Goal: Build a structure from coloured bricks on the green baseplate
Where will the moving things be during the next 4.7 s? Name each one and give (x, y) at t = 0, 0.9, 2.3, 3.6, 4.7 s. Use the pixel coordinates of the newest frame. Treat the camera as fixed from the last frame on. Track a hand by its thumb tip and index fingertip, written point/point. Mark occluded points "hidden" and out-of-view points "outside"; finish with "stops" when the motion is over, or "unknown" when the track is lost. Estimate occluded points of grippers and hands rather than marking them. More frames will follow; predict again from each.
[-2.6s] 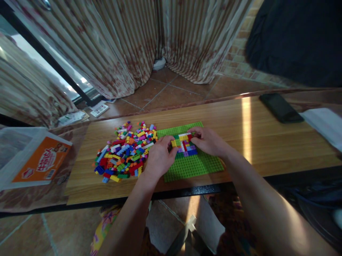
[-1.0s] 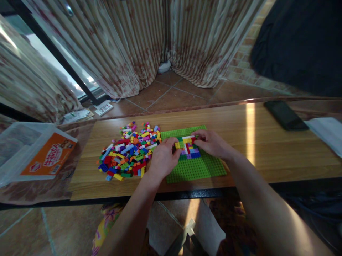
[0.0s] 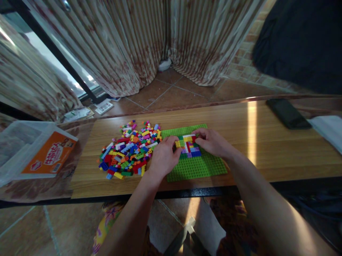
left hand: (179, 148)/(179, 143) (180, 148)/(180, 143) (180, 148)/(180, 143) (168, 147)/(169, 143) (157, 127)/(158, 128)
right hand: (196, 141)/(190, 138) (191, 139)/(191, 138) (190, 139)/(191, 137) (191, 141)/(192, 139) (199, 135)/(196, 135)

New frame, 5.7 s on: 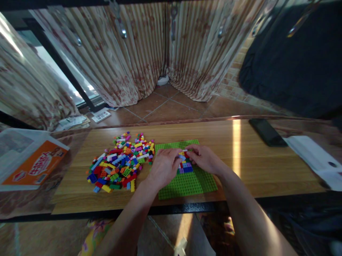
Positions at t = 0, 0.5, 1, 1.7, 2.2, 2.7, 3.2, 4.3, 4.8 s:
light blue brick: (182, 158) (188, 162) (188, 162) (187, 161) (187, 159) (189, 163) stops
left hand: (180, 160)/(183, 154) (188, 161)/(190, 161) (186, 160)/(188, 161) (187, 165)/(187, 153) (188, 164)/(188, 157) (188, 163)/(187, 167) (180, 159)/(182, 156) (178, 160)/(177, 150) (179, 160)/(179, 151)
right hand: (188, 153)/(184, 151) (190, 151)/(186, 149) (191, 153)/(187, 152) (189, 160)/(185, 151) (188, 158)/(185, 150) (188, 160)/(186, 155) (192, 151)/(190, 150) (185, 155)/(185, 149) (184, 155)/(183, 150)

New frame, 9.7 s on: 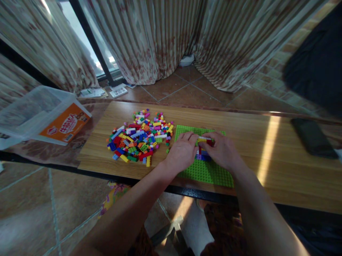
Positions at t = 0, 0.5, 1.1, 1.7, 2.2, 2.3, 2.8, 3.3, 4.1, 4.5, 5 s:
lime green brick: hidden hidden hidden hidden hidden hidden hidden hidden (184, 141) (205, 144) (204, 146)
left hand: (197, 147)/(199, 138) (197, 147)/(199, 139) (197, 146)/(199, 139) (197, 147)/(198, 140) (195, 147)/(197, 140) (195, 147)/(197, 140) (162, 139)/(165, 141) (155, 142)/(157, 141) (184, 144)/(186, 143) (203, 146)/(205, 146) (204, 146)/(205, 146)
right hand: (201, 142)/(201, 138) (201, 142)/(200, 139) (201, 142)/(200, 139) (201, 142)/(200, 139) (199, 143)/(199, 138) (199, 142)/(199, 139) (199, 143)/(200, 139) (205, 137)/(201, 139) (209, 130)/(208, 140) stops

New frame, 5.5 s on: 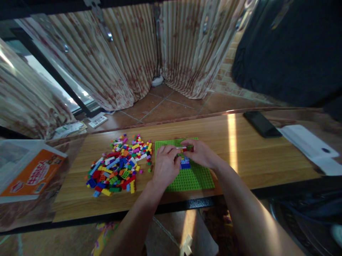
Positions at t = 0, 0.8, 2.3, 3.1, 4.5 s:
left hand: (179, 157)/(182, 154) (183, 170)/(180, 155) (171, 159)/(171, 151) (131, 158)/(140, 154) (138, 158)/(145, 157)

